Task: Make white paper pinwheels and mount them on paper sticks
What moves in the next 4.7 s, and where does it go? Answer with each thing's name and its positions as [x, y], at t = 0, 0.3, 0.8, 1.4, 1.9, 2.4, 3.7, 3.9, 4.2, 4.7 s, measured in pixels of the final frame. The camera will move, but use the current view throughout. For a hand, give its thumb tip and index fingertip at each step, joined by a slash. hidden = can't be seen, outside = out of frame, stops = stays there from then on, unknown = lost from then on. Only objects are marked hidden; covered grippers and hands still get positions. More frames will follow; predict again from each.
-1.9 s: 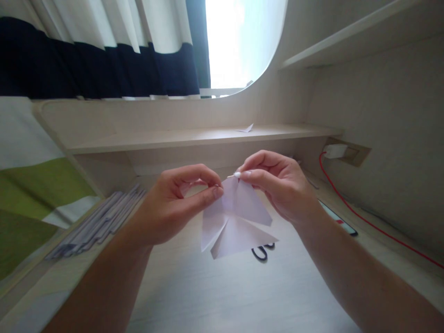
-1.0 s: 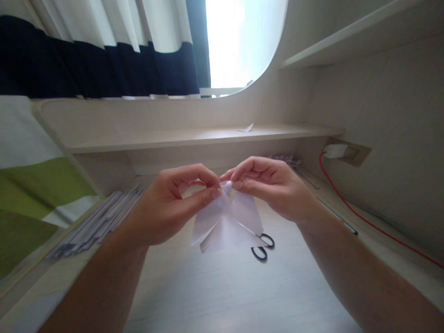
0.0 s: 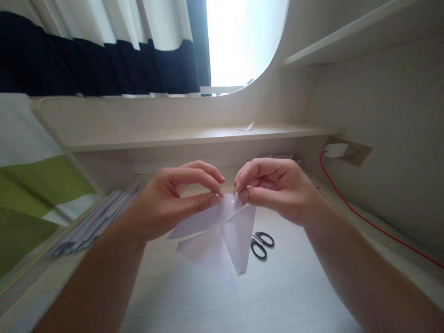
white paper pinwheel: [219, 227] [219, 215] [221, 202] [224, 196] [226, 197] [226, 197] [225, 194] stops
left hand: [223, 200]/[226, 199] [214, 192]/[220, 193] [217, 188]/[220, 185] [229, 188]/[231, 179] [233, 190]/[237, 178] [234, 191]/[239, 177] [235, 193]/[235, 179] [234, 193]/[235, 181] [230, 190]/[232, 179] [230, 190]/[231, 180]
right hand: [236, 198]/[237, 192] [237, 184]/[235, 182] [241, 181]/[235, 187] [238, 177]/[238, 175] [235, 181]/[236, 178] [236, 183]/[235, 179] [235, 183]/[232, 181] [235, 183]/[233, 181] stops

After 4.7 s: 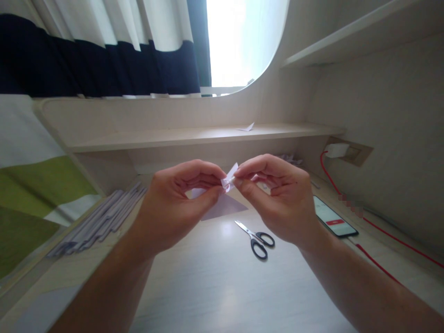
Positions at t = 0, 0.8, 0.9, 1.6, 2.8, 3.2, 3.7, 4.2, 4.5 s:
left hand: [230, 190]/[231, 180] [232, 191]/[230, 179] [231, 189]/[229, 178] [227, 189]/[228, 176] [228, 191]/[230, 180] [226, 189]/[228, 185] [226, 187]/[228, 181] [225, 189]/[227, 185] [221, 188]/[226, 184]

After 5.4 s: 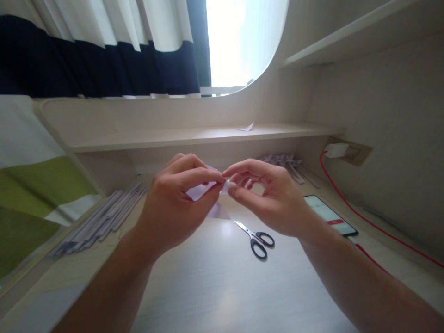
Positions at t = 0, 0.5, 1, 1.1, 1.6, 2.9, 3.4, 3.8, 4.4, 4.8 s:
white paper pinwheel: [218, 191] [217, 193] [218, 189] [216, 188] [210, 186] [211, 196] [208, 197] [196, 179] [198, 177] [202, 181]
left hand: [220, 184]/[227, 181] [222, 187]/[225, 189] [222, 187]/[223, 189] [218, 184]/[220, 180] [205, 170]/[199, 161] [204, 177]/[206, 170] [201, 169]/[200, 160] [192, 161]/[188, 154] [191, 161]/[190, 158] [192, 166]/[195, 163]
right hand: [229, 188]/[221, 178] [229, 195]/[222, 188] [229, 193]/[226, 194] [229, 191]/[227, 191] [232, 190]/[229, 190] [236, 197]/[232, 197] [243, 195]/[237, 195] [227, 177]/[222, 180] [223, 173]/[220, 177] [226, 176]/[222, 180]

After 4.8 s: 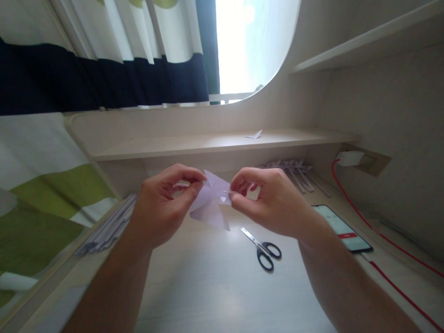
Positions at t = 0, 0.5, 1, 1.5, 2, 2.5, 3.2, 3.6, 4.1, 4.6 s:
white paper pinwheel: [212, 199] [222, 206] [224, 198] [227, 198] [229, 195] [230, 195] [229, 195] [227, 192] [227, 195] [225, 197]
left hand: [202, 184]/[205, 181] [209, 192]/[219, 192] [218, 200]/[224, 191] [221, 204]/[229, 197] [222, 206]/[231, 200] [222, 207]/[232, 202] [220, 209]/[231, 204] [217, 209]/[229, 204] [218, 208]/[229, 203] [217, 208]/[227, 199]
right hand: [234, 195]/[231, 198] [241, 203]/[239, 206] [238, 201]/[232, 202] [237, 203]/[231, 206] [239, 205]/[231, 209] [239, 206]/[231, 211] [240, 202]/[229, 210] [240, 202]/[230, 207] [240, 201]/[227, 206] [238, 202]/[230, 203]

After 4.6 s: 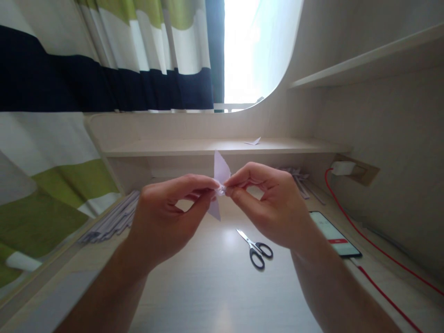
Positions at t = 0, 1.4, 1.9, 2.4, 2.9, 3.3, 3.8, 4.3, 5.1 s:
left hand: [213, 195]/[221, 187] [209, 194]/[216, 191] [208, 196]/[218, 199] [208, 198]/[218, 199] [210, 199]/[220, 199] [211, 196]/[217, 192] [218, 193]/[217, 186] [212, 192]/[221, 189] [212, 189]/[214, 183]
right hand: [230, 190]/[224, 191] [233, 190]/[227, 192] [233, 197]/[225, 197] [235, 199]/[226, 203] [232, 199]/[224, 202] [228, 193]/[219, 196] [224, 187]/[223, 184] [225, 186]/[225, 182] [221, 190]/[218, 187]

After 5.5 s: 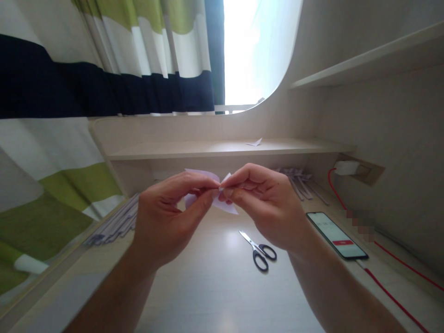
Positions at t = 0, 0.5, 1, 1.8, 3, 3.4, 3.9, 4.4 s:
white paper pinwheel: [218, 191] [219, 191] [217, 187] [212, 180] [217, 184] stops
left hand: [218, 192]/[222, 187] [216, 194]/[223, 190] [215, 194]/[220, 190] [194, 177]/[195, 172] [212, 188]/[221, 187] [208, 187]/[218, 183] [209, 191]/[218, 186] [209, 191]/[217, 189]
right hand: [222, 192]/[220, 190] [223, 192]/[222, 191] [224, 194]/[215, 189] [226, 185]/[227, 182] [225, 191]/[220, 190] [226, 190]/[220, 188] stops

